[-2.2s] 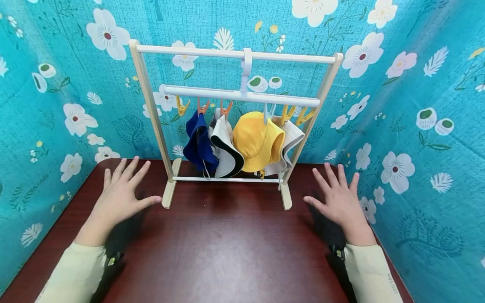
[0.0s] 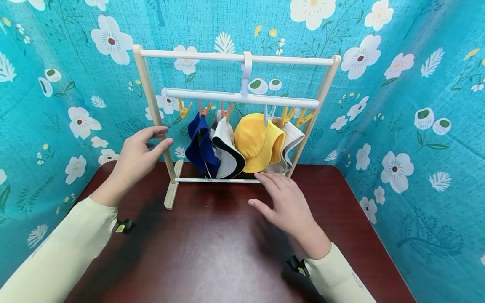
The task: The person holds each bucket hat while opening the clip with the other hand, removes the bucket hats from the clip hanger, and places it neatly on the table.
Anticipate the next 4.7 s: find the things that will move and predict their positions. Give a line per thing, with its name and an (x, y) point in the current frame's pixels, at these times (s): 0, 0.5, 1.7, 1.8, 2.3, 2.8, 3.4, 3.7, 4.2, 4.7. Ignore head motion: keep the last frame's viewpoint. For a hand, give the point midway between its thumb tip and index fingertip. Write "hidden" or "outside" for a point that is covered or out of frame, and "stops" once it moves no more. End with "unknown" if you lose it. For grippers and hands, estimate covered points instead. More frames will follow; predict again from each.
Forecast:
left hand: (174, 134) (180, 124) (197, 116) (198, 115) (205, 110) (208, 106) (211, 105) (213, 106) (215, 108) (216, 110)
right hand: (256, 189) (238, 190) (212, 179) (210, 177) (208, 174) (210, 175) (210, 176) (211, 176) (211, 168) (210, 157)

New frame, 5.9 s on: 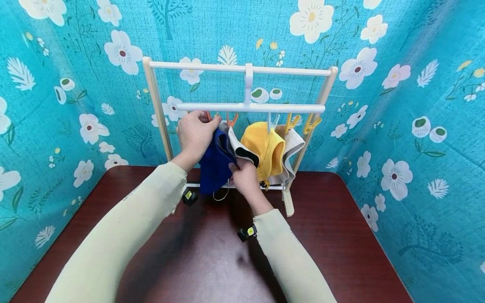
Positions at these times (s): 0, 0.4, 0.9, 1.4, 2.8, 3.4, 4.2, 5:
blue bucket hat: (216, 162) (215, 164) (215, 162) (214, 161) (215, 162) (216, 166) (218, 171) (219, 176)
right hand: (235, 168) (235, 167) (235, 165) (234, 165) (236, 170) (240, 173) (240, 177) (242, 181)

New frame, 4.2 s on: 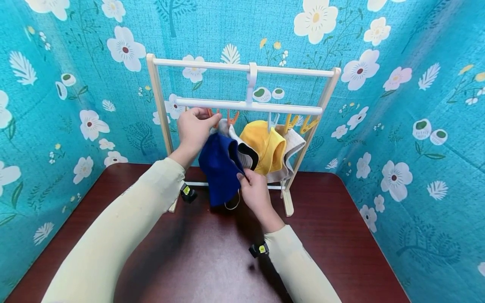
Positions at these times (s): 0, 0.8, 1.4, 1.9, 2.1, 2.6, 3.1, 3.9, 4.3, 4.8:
blue bucket hat: (221, 169) (223, 174) (225, 176) (225, 179) (225, 180) stops
left hand: (220, 114) (219, 112) (218, 112) (215, 112) (213, 113) (208, 115) (203, 132) (188, 149) (183, 162) (178, 177)
right hand: (241, 176) (243, 180) (245, 183) (247, 186) stops

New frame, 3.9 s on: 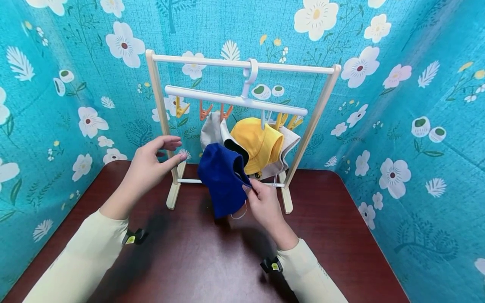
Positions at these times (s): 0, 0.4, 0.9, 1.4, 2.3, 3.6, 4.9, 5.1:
blue bucket hat: (223, 178) (223, 179) (222, 180) (219, 178) (209, 175) (189, 186) (166, 214) (162, 219)
left hand: (188, 147) (182, 159) (178, 174) (175, 182) (167, 181) (147, 175) (127, 172) (125, 172)
right hand: (246, 184) (247, 185) (246, 186) (243, 182) (231, 179) (214, 187) (197, 204) (193, 208)

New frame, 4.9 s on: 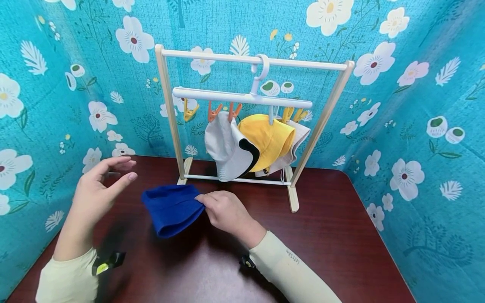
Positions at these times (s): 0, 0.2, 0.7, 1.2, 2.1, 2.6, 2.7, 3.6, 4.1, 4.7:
blue bucket hat: (173, 210) (169, 215) (166, 226) (166, 233) (174, 231) (182, 227) (183, 226) (183, 229) (184, 232) (184, 233)
left hand: (135, 168) (133, 167) (139, 170) (142, 171) (146, 174) stops
right hand: (204, 201) (200, 204) (195, 213) (194, 218) (202, 218) (209, 216) (210, 216) (214, 226) (215, 230) (215, 237)

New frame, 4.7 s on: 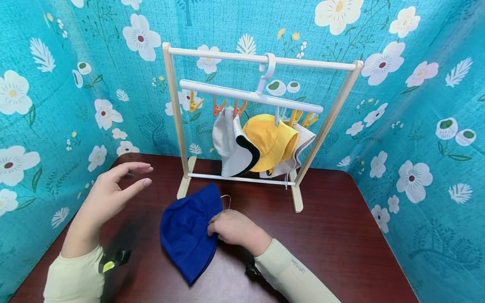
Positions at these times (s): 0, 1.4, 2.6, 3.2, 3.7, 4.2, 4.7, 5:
left hand: (153, 174) (153, 175) (158, 176) (158, 177) (178, 181) (187, 180) (198, 168) (202, 165)
right hand: (219, 236) (223, 237) (245, 229) (266, 219) (273, 207) stops

